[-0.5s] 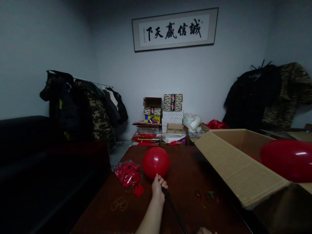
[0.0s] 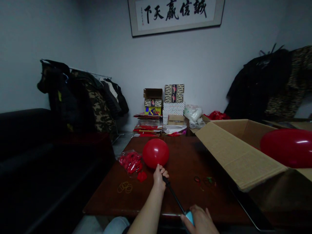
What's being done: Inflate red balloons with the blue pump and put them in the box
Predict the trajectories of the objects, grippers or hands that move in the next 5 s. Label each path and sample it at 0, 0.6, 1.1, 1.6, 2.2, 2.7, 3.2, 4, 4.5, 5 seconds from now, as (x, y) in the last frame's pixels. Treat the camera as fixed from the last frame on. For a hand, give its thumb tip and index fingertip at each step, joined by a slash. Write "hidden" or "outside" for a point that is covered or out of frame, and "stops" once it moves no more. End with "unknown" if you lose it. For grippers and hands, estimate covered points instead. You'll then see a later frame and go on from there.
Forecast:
round red balloon: (156, 153) (162, 154) (157, 151) (161, 152) (160, 156) (159, 151) (159, 152) (163, 154) (158, 150) (159, 152)
blue hand pump: (186, 215) (177, 210) (182, 208) (188, 219) (176, 207) (187, 213) (188, 215) (177, 203) (187, 214) (186, 211)
left hand: (160, 162)/(161, 169) (161, 167)/(163, 173) (160, 161)/(162, 166) (162, 164)/(163, 169) (162, 171)/(163, 176) (162, 163)/(164, 168) (160, 161)/(162, 167) (165, 167)/(166, 174) (161, 159)/(163, 164) (162, 162)/(163, 167)
right hand: (182, 213)/(186, 211) (167, 189)/(174, 191) (180, 210)/(185, 209) unknown

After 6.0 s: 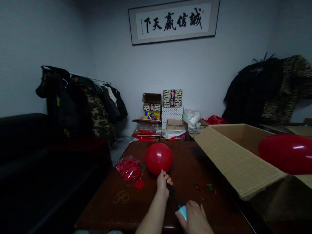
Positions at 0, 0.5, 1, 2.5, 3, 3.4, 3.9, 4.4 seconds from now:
blue hand pump: (181, 211) (189, 223) (182, 217) (183, 218) (172, 202) (177, 201) (188, 214) (182, 212)
left hand: (163, 168)/(165, 174) (159, 165)/(161, 170) (165, 176)/(166, 182) (160, 168)/(161, 173) (161, 171)/(163, 178) (161, 166)/(163, 172) (158, 163)/(158, 167) (162, 170)/(163, 176)

